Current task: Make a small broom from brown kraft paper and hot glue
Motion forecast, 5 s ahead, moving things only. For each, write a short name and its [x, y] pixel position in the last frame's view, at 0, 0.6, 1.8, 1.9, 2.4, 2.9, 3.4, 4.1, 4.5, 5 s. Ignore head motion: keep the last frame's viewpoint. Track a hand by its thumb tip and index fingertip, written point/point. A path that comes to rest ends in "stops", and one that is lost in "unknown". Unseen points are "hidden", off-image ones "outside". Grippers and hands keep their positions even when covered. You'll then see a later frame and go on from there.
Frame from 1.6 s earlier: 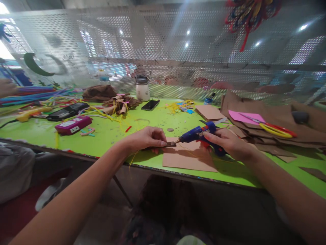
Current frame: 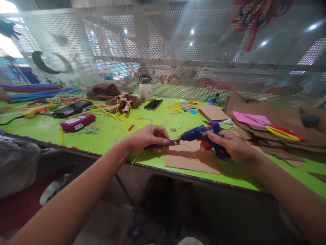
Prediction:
blue hot glue gun: [204, 133] [204, 133] [206, 132] [207, 132] [207, 132] [206, 133] [211, 125] [225, 109] [202, 119] [208, 123]
right hand: [206, 134]/[205, 148] [206, 135]/[205, 149] [210, 134]/[207, 148] [210, 134]/[208, 148] [209, 134]/[207, 148] [209, 136]/[209, 150] [214, 126]/[210, 139] [220, 115]/[224, 113] [204, 123]/[206, 121] [196, 128]/[192, 126]

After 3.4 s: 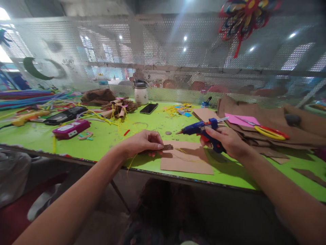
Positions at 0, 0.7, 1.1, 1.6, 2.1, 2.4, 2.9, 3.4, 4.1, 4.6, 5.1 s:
blue hot glue gun: [203, 128] [217, 112] [196, 122] [201, 126] stops
brown kraft paper sheet: [185, 159] [185, 159] [185, 159] [185, 159] [185, 159] [185, 159] [185, 159] [185, 159] [177, 152] stops
small brown paper roll with yellow string: [166, 147] [165, 145] [165, 145] [168, 146] [169, 146] [169, 148] [164, 152] [165, 154] [164, 158] [164, 159] [162, 158]
left hand: [165, 149]/[162, 148] [165, 147]/[161, 147] [163, 149]/[160, 146] [163, 149]/[165, 149] [162, 151]/[162, 149] [167, 153]/[162, 151] [167, 156]/[163, 153] [161, 156]/[162, 155] [162, 160]/[160, 162] [159, 159]/[160, 162] [157, 160]/[160, 161]
right hand: [205, 130]/[203, 141] [212, 118]/[215, 116] [198, 126]/[200, 124] [190, 132]/[186, 129] [183, 142]/[182, 145] [178, 146]/[176, 130] [165, 155]/[161, 135] [196, 154]/[200, 156] [184, 174]/[179, 175] [178, 166]/[177, 169] [180, 166]/[176, 169]

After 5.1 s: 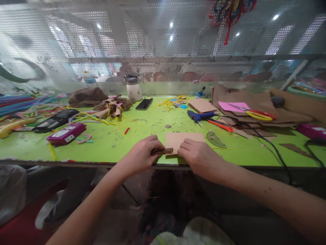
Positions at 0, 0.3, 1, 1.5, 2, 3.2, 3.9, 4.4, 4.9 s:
brown kraft paper sheet: [180, 142] [179, 141] [175, 141] [173, 141] [172, 141] [175, 142] [186, 141] [186, 141] [180, 140]
left hand: [163, 152]/[165, 154] [162, 152]/[166, 154] [166, 149]/[163, 154] [166, 149]/[163, 154] [165, 149]/[164, 151] [168, 153]/[170, 155] [165, 155]/[167, 155] [170, 151]/[165, 155] [170, 150]/[166, 155]
right hand: [184, 155]/[182, 159] [184, 153]/[182, 156] [178, 147]/[179, 151] [175, 148]/[181, 153] [175, 148]/[183, 148] [179, 151]/[183, 153] [199, 147]/[203, 152] [199, 146]/[201, 149] [186, 147]/[186, 150]

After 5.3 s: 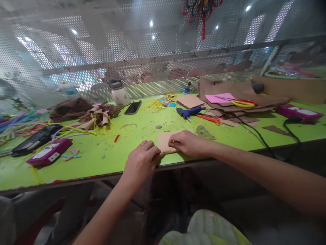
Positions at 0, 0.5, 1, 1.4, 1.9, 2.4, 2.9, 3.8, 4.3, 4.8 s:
brown kraft paper sheet: [167, 142] [168, 142] [167, 142] [169, 142] [176, 141] [175, 140] [175, 141] [179, 140] stops
right hand: [171, 145]/[172, 150] [174, 148]/[179, 150] [175, 147]/[182, 146] [178, 147]/[185, 148] [186, 145]/[195, 145] [188, 144]/[190, 146] [187, 147]/[183, 146] [196, 144]/[198, 148] [196, 144]/[200, 147] [196, 145]/[198, 151]

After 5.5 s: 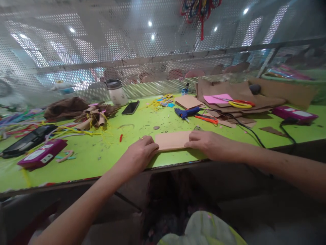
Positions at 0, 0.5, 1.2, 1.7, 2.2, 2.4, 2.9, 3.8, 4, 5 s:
left hand: [158, 150]/[157, 152] [159, 149]/[161, 152] [159, 149]/[162, 149] [159, 150]/[161, 151] [159, 148]/[162, 147] [158, 149]/[163, 149] [158, 149]/[163, 148] [158, 148]/[163, 149] [158, 148]/[163, 149] [159, 147]/[163, 147]
right hand: [197, 147]/[188, 151] [182, 149]/[180, 151] [186, 150]/[176, 150] [182, 148]/[179, 151] [182, 145]/[180, 148] [183, 144]/[181, 147] [183, 143]/[182, 146] [178, 143]/[184, 146] [178, 145]/[182, 147] [187, 145]/[182, 144]

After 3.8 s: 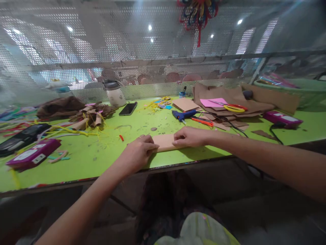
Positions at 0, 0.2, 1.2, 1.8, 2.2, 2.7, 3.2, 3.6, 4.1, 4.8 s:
right hand: [175, 144]/[180, 148] [175, 146]/[179, 148] [183, 147]/[179, 146] [186, 147]/[184, 146] [187, 146]/[186, 148] [173, 146]/[175, 150] [178, 145]/[181, 147] [182, 143]/[184, 146] [182, 143]/[186, 147] [183, 145]/[181, 147]

